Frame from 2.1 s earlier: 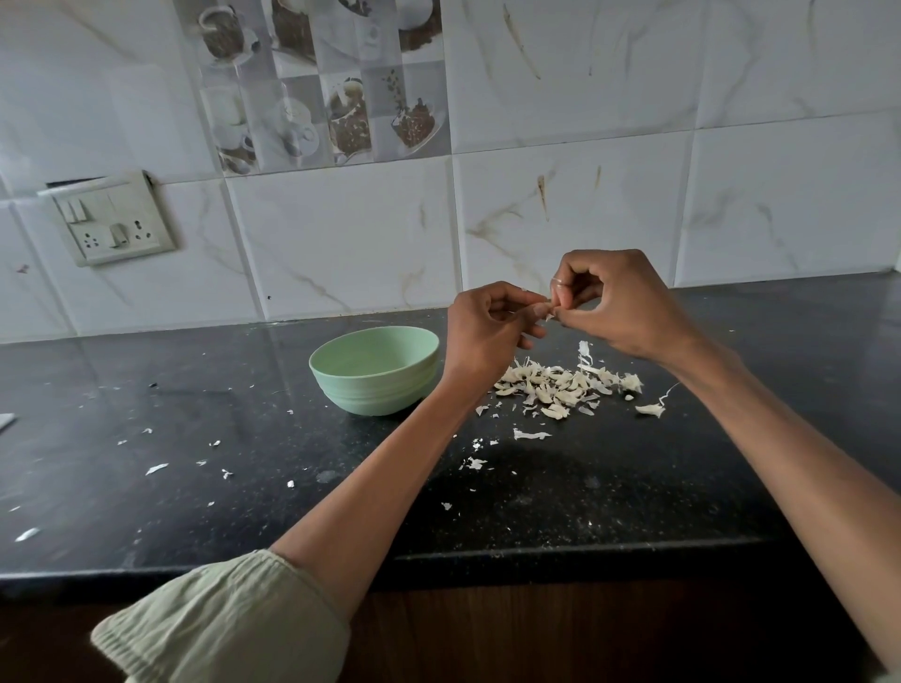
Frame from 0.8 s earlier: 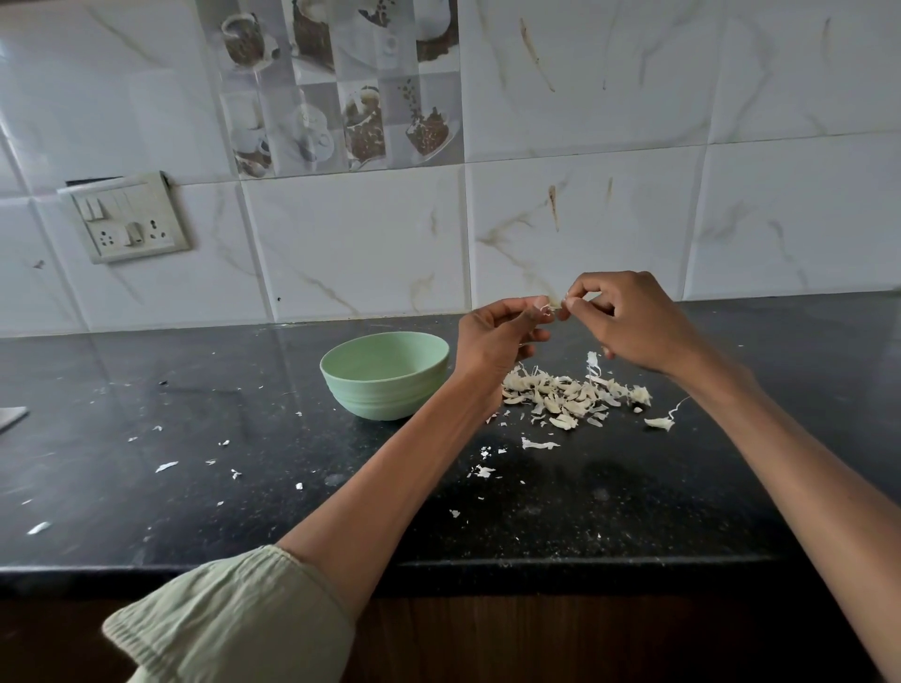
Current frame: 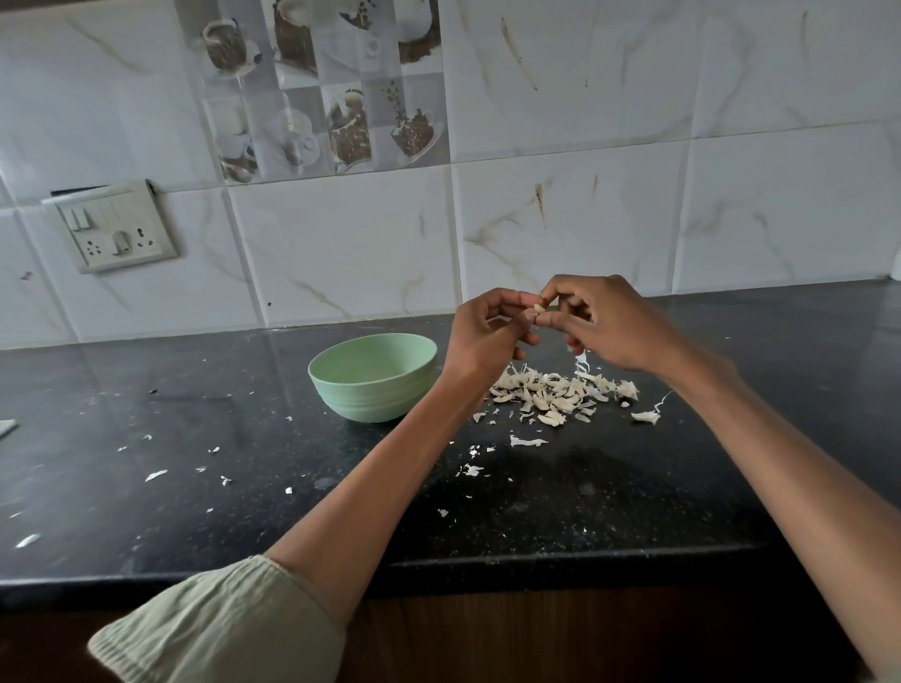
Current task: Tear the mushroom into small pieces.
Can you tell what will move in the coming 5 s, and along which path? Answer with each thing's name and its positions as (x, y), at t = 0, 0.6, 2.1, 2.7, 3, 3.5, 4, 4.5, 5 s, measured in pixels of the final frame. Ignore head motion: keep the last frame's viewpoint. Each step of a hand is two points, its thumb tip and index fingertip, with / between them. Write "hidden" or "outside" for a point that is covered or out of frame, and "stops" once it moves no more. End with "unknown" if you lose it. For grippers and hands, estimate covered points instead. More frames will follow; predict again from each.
small pale garlic clove: hidden hidden hidden hidden (514, 405) (535, 335) (536, 333) (600, 366) (591, 331)
left hand: (528, 317)/(531, 310) (524, 319)/(525, 334) (482, 292)/(484, 320) (508, 329)/(526, 332) (503, 306)/(513, 326) (525, 328)/(521, 331) (524, 342)/(531, 333) (518, 362)/(542, 363) (520, 360)/(546, 361)
right hand: (534, 318)/(540, 310) (547, 320)/(548, 341) (525, 402)/(519, 391) (520, 393)/(533, 392) (508, 409)/(512, 399) (537, 337)/(537, 338) (545, 336)/(544, 336) (595, 365)/(605, 366) (592, 343)/(597, 347)

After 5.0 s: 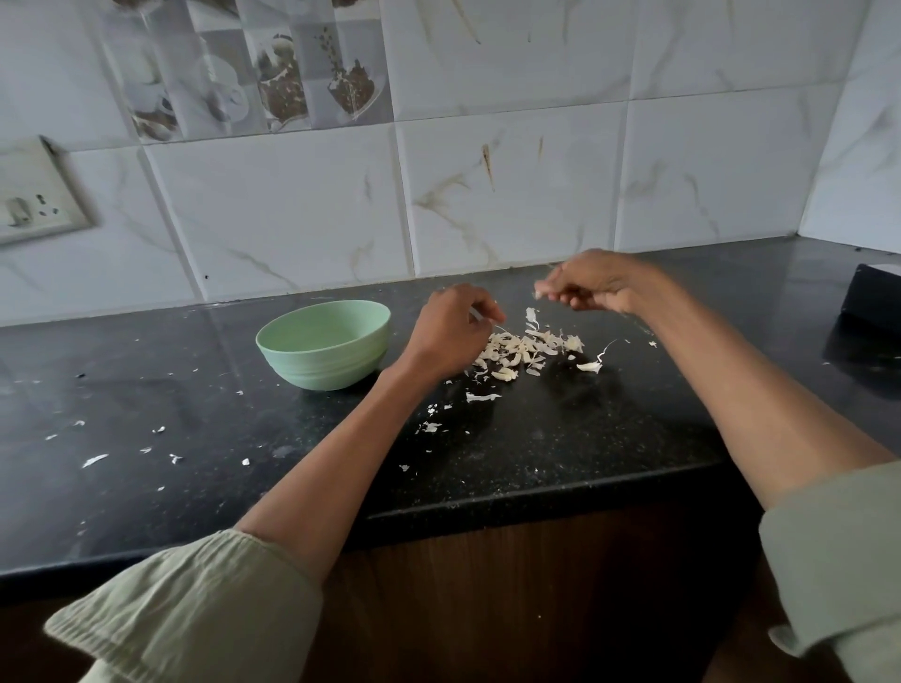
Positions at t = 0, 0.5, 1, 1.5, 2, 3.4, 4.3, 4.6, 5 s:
small pale garlic clove: (539, 290) (513, 286) (506, 280) (497, 270) (504, 263) (488, 270) (488, 267) (478, 270) (476, 269)
left hand: (473, 321)/(498, 320) (499, 307)/(499, 302) (502, 292)/(493, 286) (488, 278)/(486, 279) (496, 294)/(496, 295) (485, 276)/(476, 279) (480, 262)/(476, 276) (473, 265)/(473, 277) (475, 279)/(482, 285)
right hand: (541, 302)/(545, 305) (520, 295)/(515, 291) (510, 291)/(505, 275) (504, 285)/(500, 268) (505, 265)/(498, 259) (496, 280)/(492, 275) (495, 274)/(496, 272) (490, 278)/(488, 271) (487, 277)/(485, 264)

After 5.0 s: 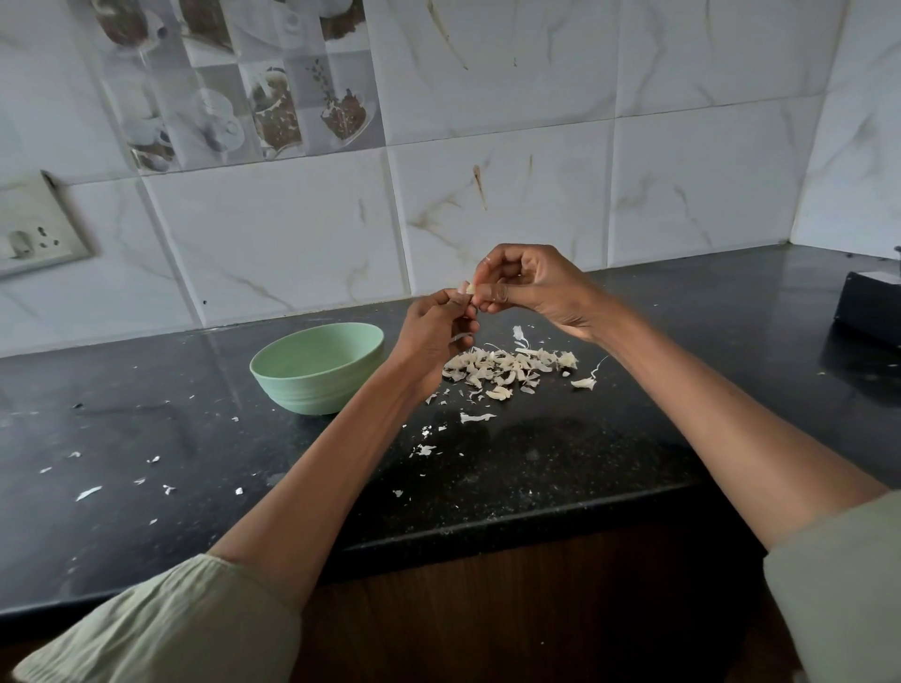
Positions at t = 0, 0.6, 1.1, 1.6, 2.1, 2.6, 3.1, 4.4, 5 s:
small pale garlic clove: (467, 290) (476, 284) (480, 285) (478, 292) (481, 286) (481, 287) (479, 280) (485, 286) (481, 277)
left hand: (466, 300)/(474, 306) (507, 320)/(482, 333) (487, 286)/(471, 296) (471, 298)/(469, 303) (468, 306)/(479, 312) (483, 303)/(478, 295) (472, 290)/(477, 291) (477, 292)/(482, 294) (481, 293)/(478, 277)
right hand: (478, 298)/(476, 285) (488, 284)/(487, 278) (487, 284)/(491, 276) (485, 297)/(481, 290) (486, 290)/(485, 284) (485, 291)/(488, 286) (484, 288)/(486, 262) (488, 293)/(501, 275) (490, 286)/(502, 273)

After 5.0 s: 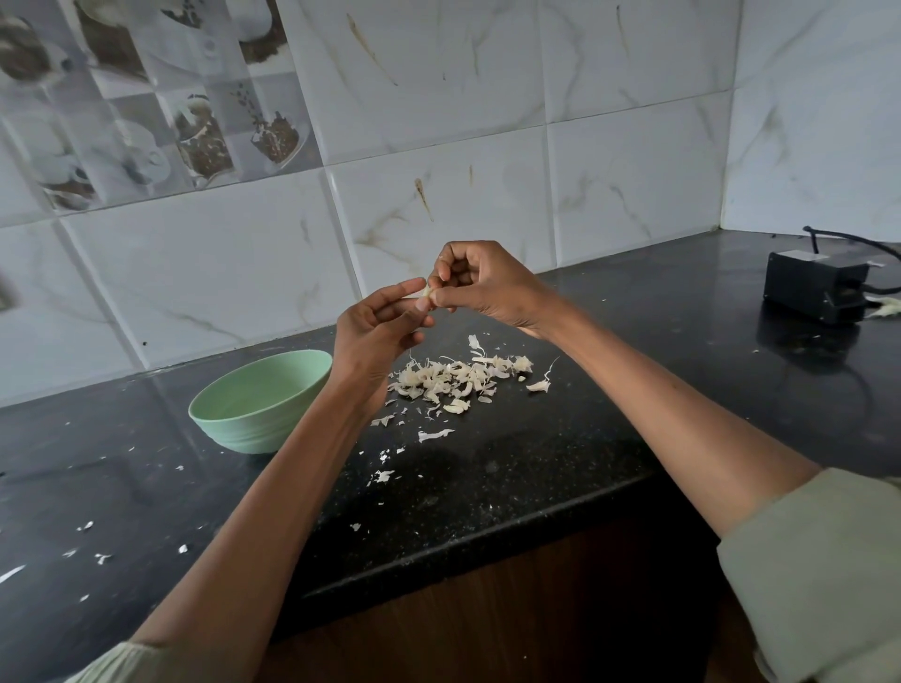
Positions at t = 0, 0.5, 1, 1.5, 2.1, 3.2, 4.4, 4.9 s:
left hand: (426, 307)/(423, 291) (408, 297)/(412, 291) (410, 300)/(416, 295) (416, 303)/(418, 300) (419, 308)/(421, 312) (416, 304)/(417, 308) (423, 310)/(423, 309) (417, 311)/(416, 310)
right hand: (436, 299)/(446, 285) (435, 294)/(433, 288) (432, 302)/(428, 294) (428, 301)/(430, 286) (432, 313)/(430, 297) (423, 285)/(436, 311) (431, 282)/(453, 313) (419, 294)/(439, 317)

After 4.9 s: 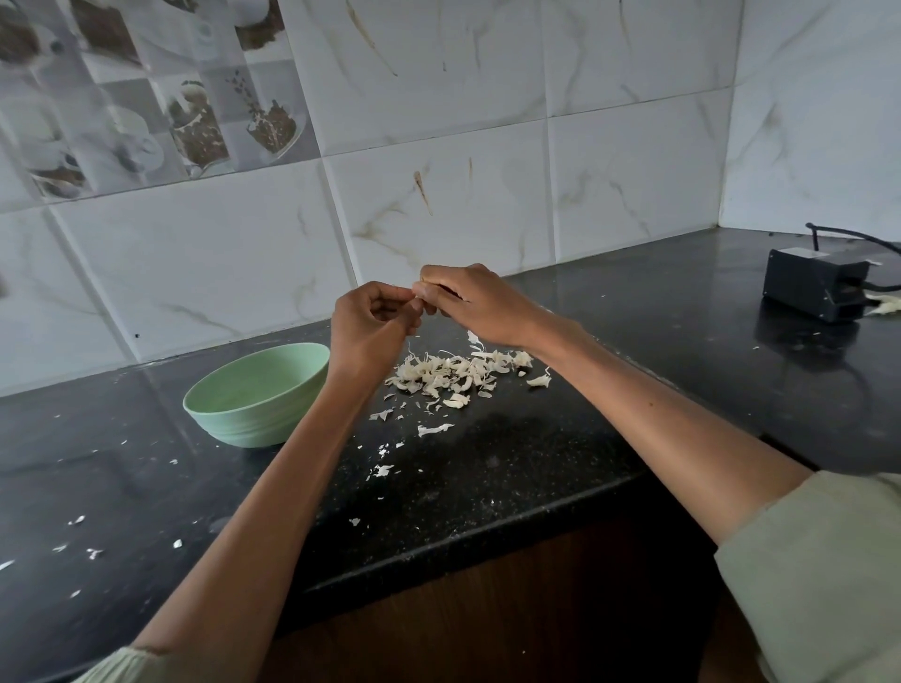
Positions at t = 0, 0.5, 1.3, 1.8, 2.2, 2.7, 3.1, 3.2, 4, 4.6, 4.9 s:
garlic clove with papery skin: (456, 401) (456, 401) (456, 401) (456, 401) (456, 401) (453, 398) (443, 322) (441, 314) (432, 304) (486, 329) (490, 341)
left hand: (417, 304)/(416, 303) (425, 310)/(428, 309) (414, 306)/(413, 302) (379, 303)/(393, 313) (301, 332)/(308, 336) (360, 325)/(373, 336) (428, 314)/(439, 340) (437, 302)/(437, 331) (434, 320)/(431, 319) (427, 337)/(436, 331) (423, 329)/(428, 334)
right hand: (419, 287)/(439, 310) (431, 285)/(450, 296) (434, 283)/(440, 307) (441, 303)/(453, 327) (433, 353)/(458, 350) (459, 406)/(450, 397) (450, 333)/(447, 335) (446, 331)/(440, 327) (431, 301)/(444, 325) (491, 324)/(509, 339) (488, 336)/(513, 345)

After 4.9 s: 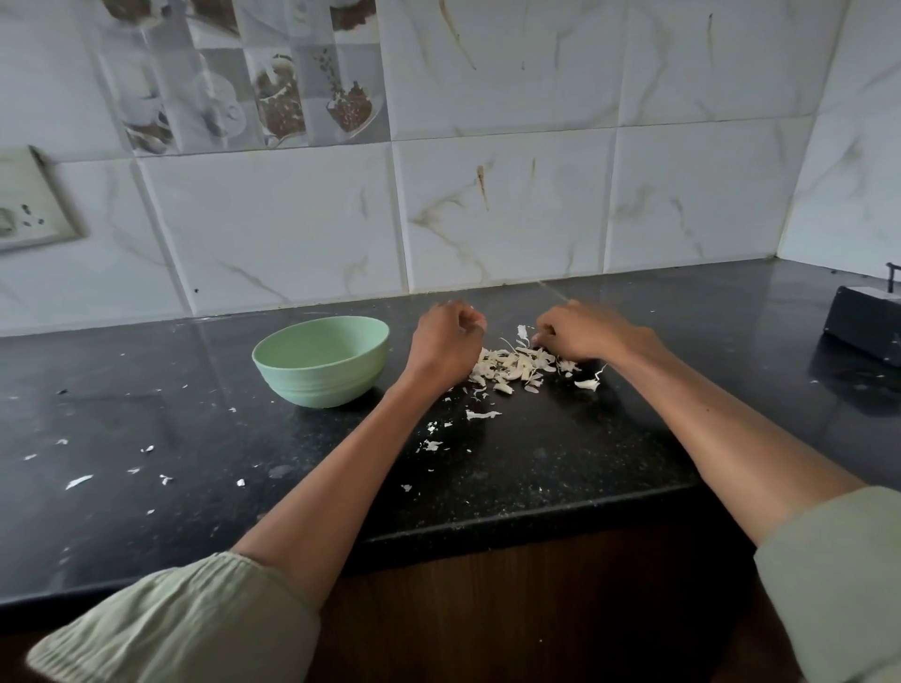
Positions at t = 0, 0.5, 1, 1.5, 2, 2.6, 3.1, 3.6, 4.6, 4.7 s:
garlic clove with papery skin: (536, 339) (523, 326) (509, 311) (492, 294) (484, 302) (483, 295) (490, 284) (488, 291) (487, 320) (488, 322)
left hand: (477, 319)/(480, 324) (469, 307)/(471, 310) (461, 313)/(465, 306) (496, 300)/(483, 292) (481, 298)/(479, 304) (459, 319)/(479, 293) (490, 286)/(480, 286) (477, 288)/(484, 300) (473, 314)/(469, 306) (471, 321)/(472, 309)
right hand: (535, 335)/(561, 347) (540, 311)/(544, 329) (543, 341)/(550, 354) (495, 291)/(492, 310) (488, 298)/(490, 322) (489, 294)/(482, 316) (496, 279)/(485, 299) (504, 273)/(489, 304) (535, 325)/(538, 326) (543, 333)/(544, 333)

